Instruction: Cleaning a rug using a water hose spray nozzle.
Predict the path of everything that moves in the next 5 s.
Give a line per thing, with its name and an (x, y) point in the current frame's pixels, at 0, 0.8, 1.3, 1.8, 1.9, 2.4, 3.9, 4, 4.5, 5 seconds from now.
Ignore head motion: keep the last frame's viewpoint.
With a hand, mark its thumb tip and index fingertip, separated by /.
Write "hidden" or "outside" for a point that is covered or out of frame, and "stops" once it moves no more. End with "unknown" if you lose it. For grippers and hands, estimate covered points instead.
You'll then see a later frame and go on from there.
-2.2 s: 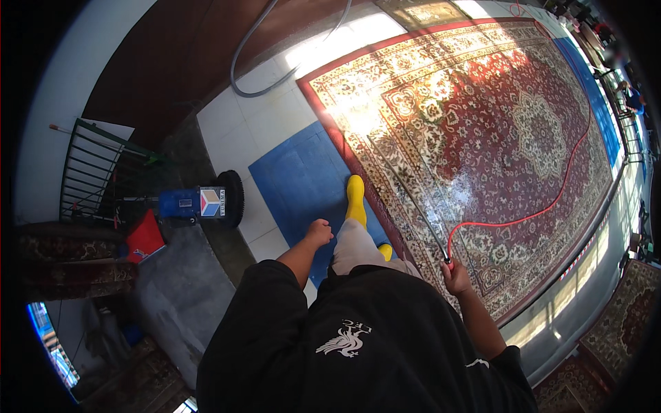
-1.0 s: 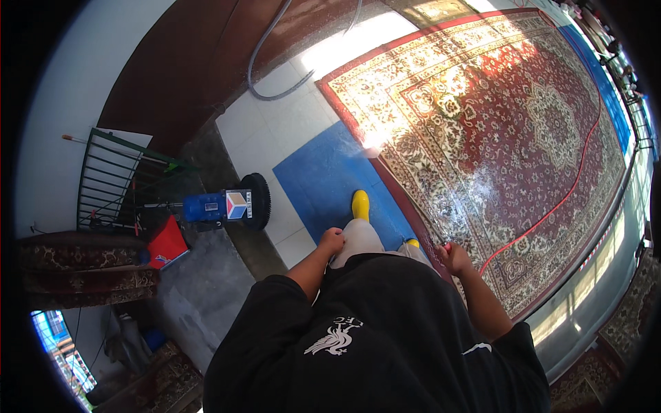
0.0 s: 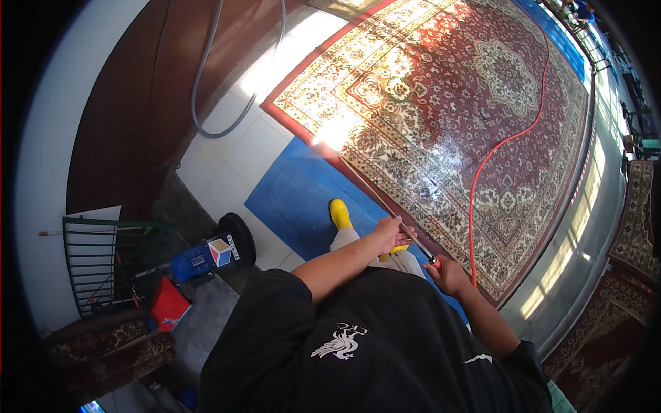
metal spray wand with red handle: (390, 214) (460, 225) (495, 199) (515, 199) (522, 217) (545, 169) (534, 285) (541, 283) (545, 300) (572, 266)
long red water hose: (506, 141) (544, 189) (553, 140) (549, 126) (549, 126) (575, 139) (561, 190) (570, 194) (574, 210) (589, 207)
left hand: (399, 214)/(405, 220) (455, 222)/(446, 215) (490, 197)/(489, 198) (473, 183)/(468, 179) (456, 184)/(452, 182) (449, 199)/(443, 193) (416, 305)/(414, 299) (435, 293)/(432, 287) (499, 279)/(496, 274) (545, 278)/(540, 277)
right hand: (427, 265)/(438, 267) (479, 280)/(476, 277) (517, 240)/(515, 245) (535, 247)/(533, 252) (537, 254)/(536, 260) (552, 205)/(550, 211) (542, 306)/(540, 309) (545, 305)/(543, 309) (546, 321)/(543, 324) (571, 292)/(568, 295)

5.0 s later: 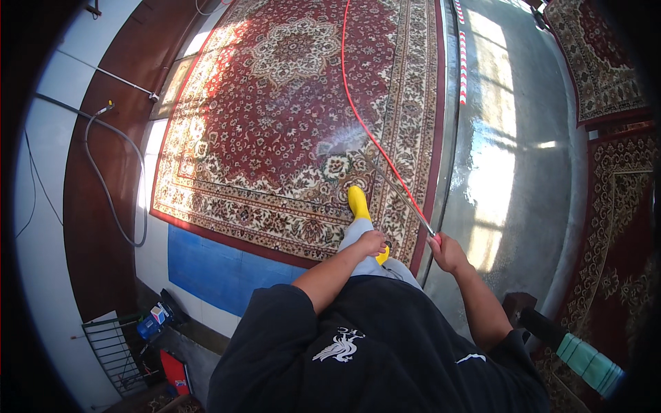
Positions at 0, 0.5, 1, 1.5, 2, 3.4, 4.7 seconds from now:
metal spray wand with red handle: (405, 199) (404, 102) (430, 81) (468, 50) (501, 82) (412, 6) outside
long red water hose: (351, 103) (349, 79) (346, 88) (358, 54) outside outside outside
left hand: (384, 238)/(385, 238) (453, 213)/(444, 230) (416, 166)/(419, 170) (423, 121)/(411, 116) (488, 128)/(481, 126) (376, 71)/(374, 76) (349, 21)/(345, 25)
right hand: (430, 240)/(437, 244) (445, 145)/(449, 158) (483, 102)/(491, 117) (515, 78)/(522, 90) (533, 92)/(538, 100) (448, 13)/(454, 18) outside

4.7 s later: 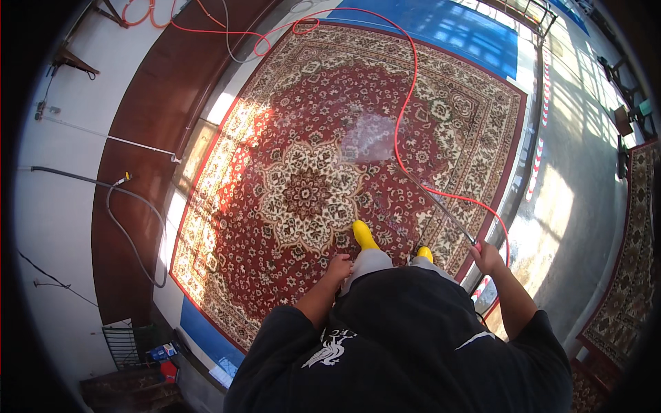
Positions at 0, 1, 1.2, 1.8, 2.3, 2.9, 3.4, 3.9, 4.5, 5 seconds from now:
metal spray wand with red handle: (440, 206) (396, 256) (401, 298) (332, 306) (303, 330) (264, 269) (240, 204) (231, 217) (188, 191) (233, 288)
long red water hose: (398, 129) (383, 194) (395, 207) (354, 237) (285, 255) (281, 206) (281, 159) (255, 156) (200, 177) (249, 219)
left hand: (350, 262)/(348, 254) (328, 301)/(329, 297) (320, 316)/(322, 315) (326, 302)/(323, 290) (318, 322)/(325, 323) (271, 263)/(277, 263) (233, 260)/(238, 260) (230, 239)/(234, 239) (201, 253)/(205, 254) (206, 285)/(209, 287)
right hand: (471, 248)/(479, 252) (423, 299)/(431, 300) (421, 332)/(430, 332) (357, 342)/(372, 340) (302, 361)/(320, 361) (269, 295)/(283, 293) (251, 227)/(264, 225) (238, 234)/(252, 239) (198, 220)/(207, 221) (240, 318)/(250, 319)

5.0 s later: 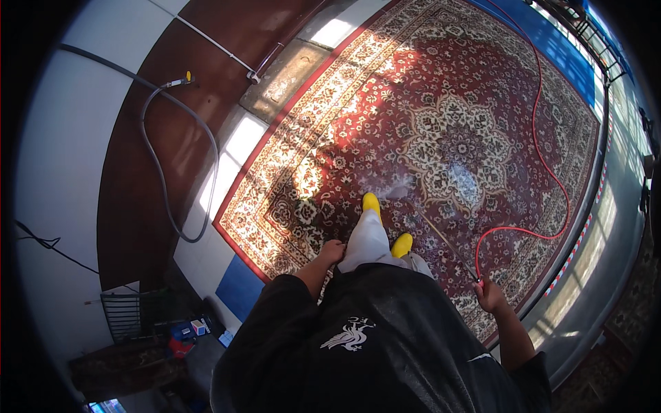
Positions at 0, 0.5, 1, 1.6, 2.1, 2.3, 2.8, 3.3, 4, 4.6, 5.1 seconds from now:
metal spray wand with red handle: (449, 246) (406, 226) (339, 160) (337, 105) (344, 46) (339, 35) (352, 29) (367, 18) (362, 98) (363, 129) (386, 156)
long red water hose: (542, 160) (524, 145) (463, 85) (461, 51) (474, 21) (474, 13) (487, 11) (489, 12) (474, 43) (464, 52) (519, 108)
left hand: (346, 246)/(345, 249) (332, 241)/(334, 242) (294, 224)/(297, 227) (288, 192)/(290, 195) (305, 132)/(306, 138) (304, 125)/(305, 129) (295, 141)/(294, 147) (301, 126)/(300, 131) (318, 116)/(321, 121) (370, 126)/(376, 133) (391, 161)/(398, 167)
right hand: (475, 284)/(480, 284) (440, 267)/(447, 269) (375, 199)/(385, 202) (361, 132)/(371, 139) (360, 56)/(368, 64) (355, 44)/(363, 52) (363, 36)/(369, 44) (381, 30)/(389, 38) (388, 121)/(397, 130) (385, 160)/(396, 161) (414, 201)/(421, 198)

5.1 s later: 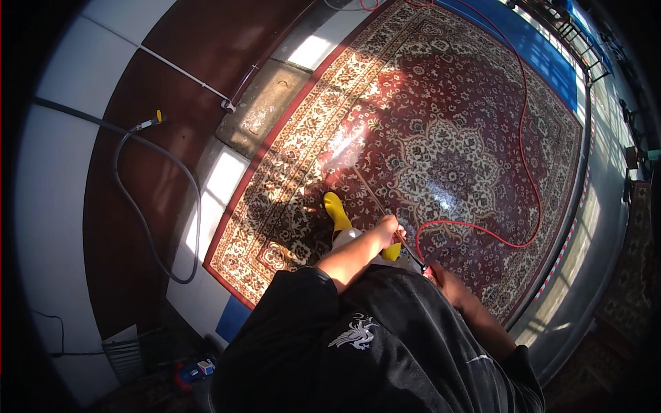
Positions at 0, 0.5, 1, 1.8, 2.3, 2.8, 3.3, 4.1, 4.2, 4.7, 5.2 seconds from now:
metal spray wand with red handle: (390, 219) (409, 229) (376, 149) (342, 93) (329, 95) (305, 149) (303, 172) (366, 251) (365, 253) (356, 280) (368, 317)
long red water hose: (531, 181) (529, 176) (493, 114) (487, 55) (473, 31) (449, 46) (456, 94) (539, 230) (542, 242) (514, 290) (503, 320)
left hand: (392, 216)/(399, 223) (363, 226)/(365, 229) (291, 228)/(294, 231) (276, 207)/(280, 210) (295, 152)/(298, 157) (312, 152)/(320, 156) (318, 175)/(326, 178) (372, 250)/(376, 258) (370, 251)/(375, 257) (365, 279)/(364, 273) (376, 313)/(379, 315)
right hand: (425, 277)/(429, 267) (435, 262)/(440, 262) (396, 174)/(404, 180) (360, 106)/(366, 112) (353, 103)/(362, 107) (341, 163)/(355, 162) (348, 205)/(359, 207) (407, 303)/(407, 297) (405, 307)/(405, 299) (380, 346)/(387, 333) (386, 373)/(392, 366)

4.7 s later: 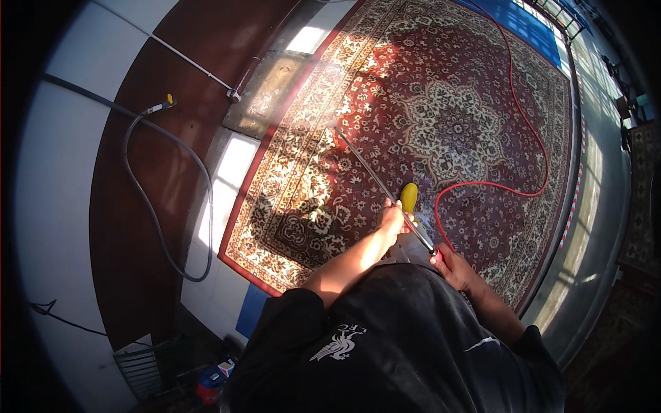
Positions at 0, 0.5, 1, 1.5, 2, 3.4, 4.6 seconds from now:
metal spray wand with red handle: (390, 197) (409, 241) (478, 264) (513, 252) (537, 223) (584, 151) (578, 97)
long red water hose: (545, 155) (548, 191) (572, 218) (582, 212) (578, 162) (571, 109) (546, 55)
left hand: (399, 200)/(395, 199) (416, 241)/(420, 244) (474, 260)/(477, 267) (504, 243)/(507, 250) (536, 222)/(536, 230) (520, 175)/(520, 179) (528, 122)/(526, 125)
right hand: (434, 259)/(436, 249) (445, 298)/(448, 294) (503, 307)/(501, 306) (532, 287)/(527, 289) (563, 257)/(555, 258) (600, 179)/(599, 183) (594, 112)/(597, 117)

